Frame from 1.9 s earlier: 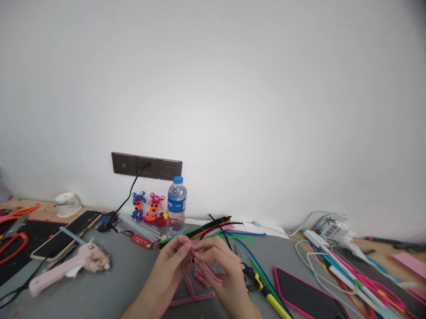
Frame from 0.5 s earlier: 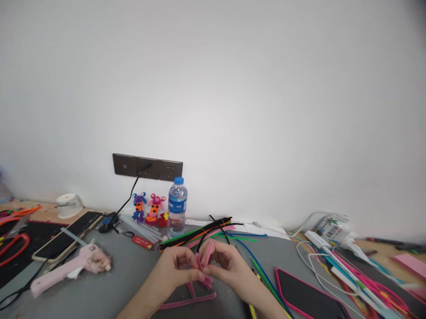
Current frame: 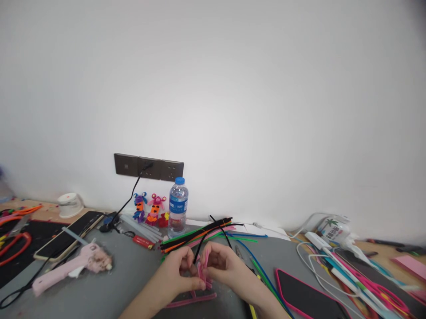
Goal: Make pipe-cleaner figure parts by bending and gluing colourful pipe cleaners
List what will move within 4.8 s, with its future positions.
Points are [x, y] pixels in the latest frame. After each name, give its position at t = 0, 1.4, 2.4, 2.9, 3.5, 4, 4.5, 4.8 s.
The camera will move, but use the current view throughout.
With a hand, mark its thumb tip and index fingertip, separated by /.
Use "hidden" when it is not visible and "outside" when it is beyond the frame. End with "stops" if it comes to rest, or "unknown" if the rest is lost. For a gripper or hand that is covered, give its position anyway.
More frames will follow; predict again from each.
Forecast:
pink pipe cleaner: [203, 264] [205, 252] [199, 253] [197, 251] [202, 263] [208, 299] [206, 270] [200, 261]
left hand: [207, 289]/[190, 269] [203, 258]/[205, 270] [200, 250]/[203, 254] [199, 251]/[200, 258] [205, 260]/[202, 275] outside [211, 270]/[211, 290] [205, 264]/[201, 283]
right hand: [200, 276]/[204, 268] [206, 249]/[212, 251] [206, 253]/[207, 266] [206, 256]/[206, 268] [206, 261]/[210, 264] [210, 313]/[209, 289] [205, 266]/[207, 267] [202, 259]/[203, 262]

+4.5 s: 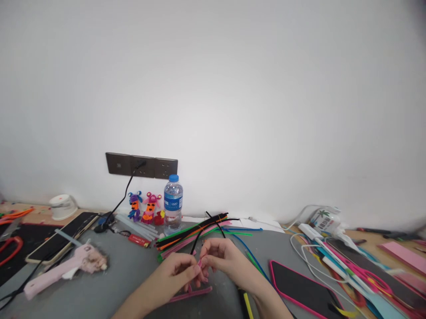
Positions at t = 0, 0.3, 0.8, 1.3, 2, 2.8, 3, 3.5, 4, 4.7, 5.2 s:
pink pipe cleaner: [200, 265] [195, 257] [192, 252] [192, 251] [188, 249] [193, 253] [195, 254] [194, 257] [200, 281] [200, 277] [200, 275]
folded pink pipe cleaner: [200, 275] [200, 275] [200, 275] [200, 275] [198, 272] [199, 257] [197, 259] [198, 262] [204, 283] [204, 279] [203, 276]
long pink pipe cleaner: [190, 294] [190, 294] [190, 294] [190, 294] [190, 294] [190, 294] [190, 294] [190, 294] [190, 294] [183, 300] [197, 253]
left hand: [205, 265]/[205, 285] [200, 259]/[196, 278] [192, 255]/[190, 272] [194, 248]/[192, 253] [188, 241]/[186, 246] [197, 255]/[193, 252] [198, 257]/[194, 255] [197, 255]/[190, 256] [184, 248]/[186, 252] [184, 250]/[188, 256] [194, 252]/[196, 257]
right hand: [199, 262]/[202, 262] [197, 255]/[197, 257] [197, 251]/[197, 258] [195, 251]/[195, 255] [200, 274]/[195, 269] [195, 251]/[198, 250] [194, 254]/[197, 249] [194, 255]/[193, 253] [201, 272]/[200, 274] [202, 300]/[197, 299] [209, 250]/[207, 253]

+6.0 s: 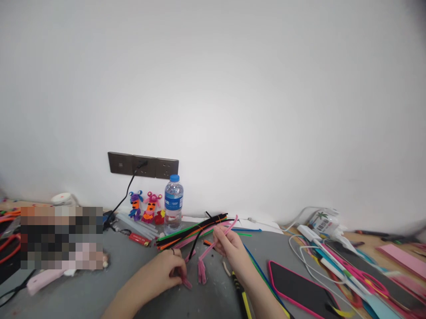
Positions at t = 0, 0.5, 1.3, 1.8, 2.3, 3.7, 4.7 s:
long pink pipe cleaner: [218, 239] [219, 234] [214, 244] [214, 246] [212, 251] [210, 250] [216, 242]
folded pink pipe cleaner: [186, 281] [195, 267] [189, 243] [190, 246] [191, 249] [191, 253] [193, 277]
left hand: [179, 281]/[187, 284] [190, 265]/[192, 268] [190, 244]/[183, 245] [191, 247]/[188, 241] [188, 245]/[187, 246] [190, 243]/[187, 247] [196, 275]/[188, 269]
right hand: [216, 227]/[218, 243] [215, 226]/[208, 234] [201, 241]/[206, 245] [198, 244]/[201, 248] [195, 248]/[199, 253] [195, 256]/[198, 257] [207, 246]/[211, 247]

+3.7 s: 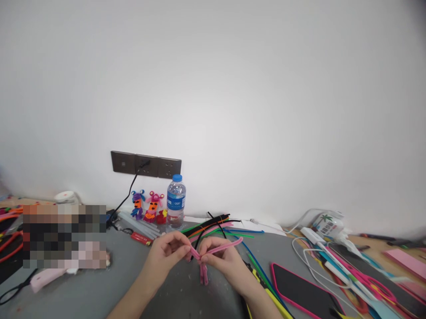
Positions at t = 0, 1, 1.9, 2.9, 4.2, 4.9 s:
long pink pipe cleaner: [213, 251] [219, 243] [209, 245] [209, 280] [207, 248] [197, 248]
folded pink pipe cleaner: [194, 253] [196, 278] [198, 299] stops
left hand: [192, 243]/[190, 248] [199, 276]/[190, 270] [200, 250]/[194, 260] outside [198, 259]/[197, 281] [195, 244]/[192, 248]
right hand: [198, 256]/[201, 258] [210, 247]/[213, 248] [198, 254]/[200, 251] [212, 295]/[206, 287] [199, 249]/[206, 255] [199, 242]/[202, 253]

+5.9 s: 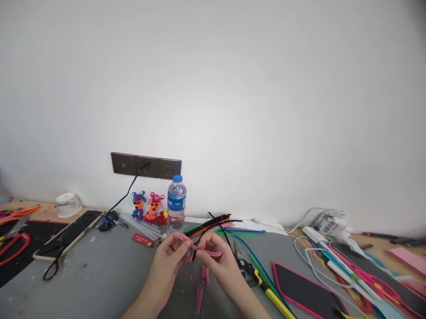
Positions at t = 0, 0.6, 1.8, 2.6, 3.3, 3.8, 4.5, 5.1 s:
long pink pipe cleaner: [198, 249] [203, 255] [203, 254] [203, 249] [202, 244] [193, 245] [193, 247] [199, 260]
left hand: [191, 239]/[186, 244] [206, 261]/[199, 267] [205, 261]/[208, 287] [200, 256]/[201, 275] [200, 246]/[201, 253] [195, 247]/[197, 238] [193, 245]/[194, 241] [203, 263]/[197, 265]
right hand: [196, 250]/[201, 252] [205, 247]/[207, 250] [201, 250]/[207, 247] [201, 248]/[206, 248] [206, 243]/[206, 249] [201, 253]/[198, 260] [196, 255]/[202, 261] [200, 270]/[203, 272]

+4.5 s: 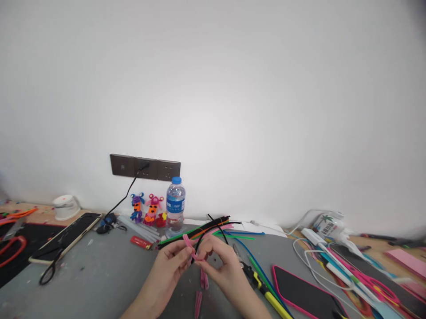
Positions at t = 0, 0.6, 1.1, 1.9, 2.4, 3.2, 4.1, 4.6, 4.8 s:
long pink pipe cleaner: [192, 250] [198, 262] [200, 290] [200, 284] [199, 254] [197, 257] [195, 250] stops
left hand: [192, 248]/[193, 243] [201, 266]/[196, 268] [205, 300]/[200, 292] [206, 270]/[199, 301] [202, 256]/[200, 277] [197, 259]/[182, 277] [194, 251]/[199, 253] [198, 252]/[193, 250] [197, 253]/[193, 250]
right hand: [195, 258]/[201, 264] [198, 273]/[202, 275] [199, 293]/[202, 290] [201, 271]/[205, 272] [203, 248]/[203, 254] [194, 259]/[197, 262] [200, 247]/[200, 249] [195, 255]/[199, 257] [196, 254]/[198, 257]

